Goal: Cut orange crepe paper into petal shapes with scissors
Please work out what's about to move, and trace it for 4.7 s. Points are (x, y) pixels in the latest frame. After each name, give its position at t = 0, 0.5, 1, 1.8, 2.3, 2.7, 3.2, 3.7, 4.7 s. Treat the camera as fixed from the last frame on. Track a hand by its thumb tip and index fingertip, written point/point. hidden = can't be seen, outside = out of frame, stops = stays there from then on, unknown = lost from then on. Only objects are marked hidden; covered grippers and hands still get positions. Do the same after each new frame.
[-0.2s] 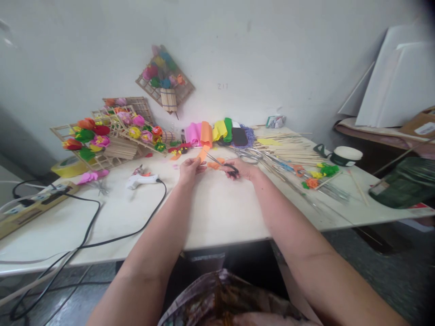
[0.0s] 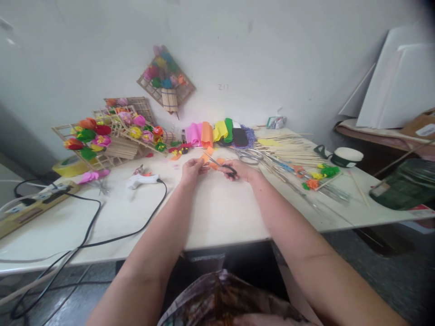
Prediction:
orange crepe paper strip: (206, 156) (208, 157) (207, 156) (209, 157) (212, 159) (213, 160) (211, 164) (214, 164) hidden
left hand: (205, 158)/(202, 161) (206, 159)/(203, 162) (205, 159)/(203, 161) (205, 162)/(201, 161) (208, 163)/(205, 160) (209, 162)/(207, 160) (212, 162)/(209, 160) (213, 162)/(212, 162) (177, 158)/(174, 157)

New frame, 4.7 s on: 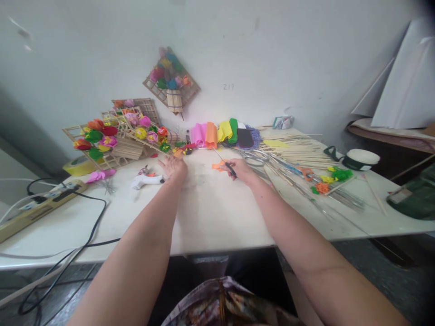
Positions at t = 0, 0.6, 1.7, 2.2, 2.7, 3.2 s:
black-handled scissors: (226, 164) (233, 157) (233, 159) (229, 164) (225, 166) (225, 167)
orange crepe paper strip: (178, 155) (218, 147) (222, 158) (209, 153) stops
left hand: (181, 158)/(178, 158) (210, 157)/(214, 158) (219, 161)/(217, 164) (208, 157)/(206, 161) stops
right hand: (217, 167)/(224, 169) (224, 160)/(228, 157) (224, 160)/(229, 159) (222, 164)/(224, 168) (220, 168)/(222, 173) (220, 169)/(222, 172)

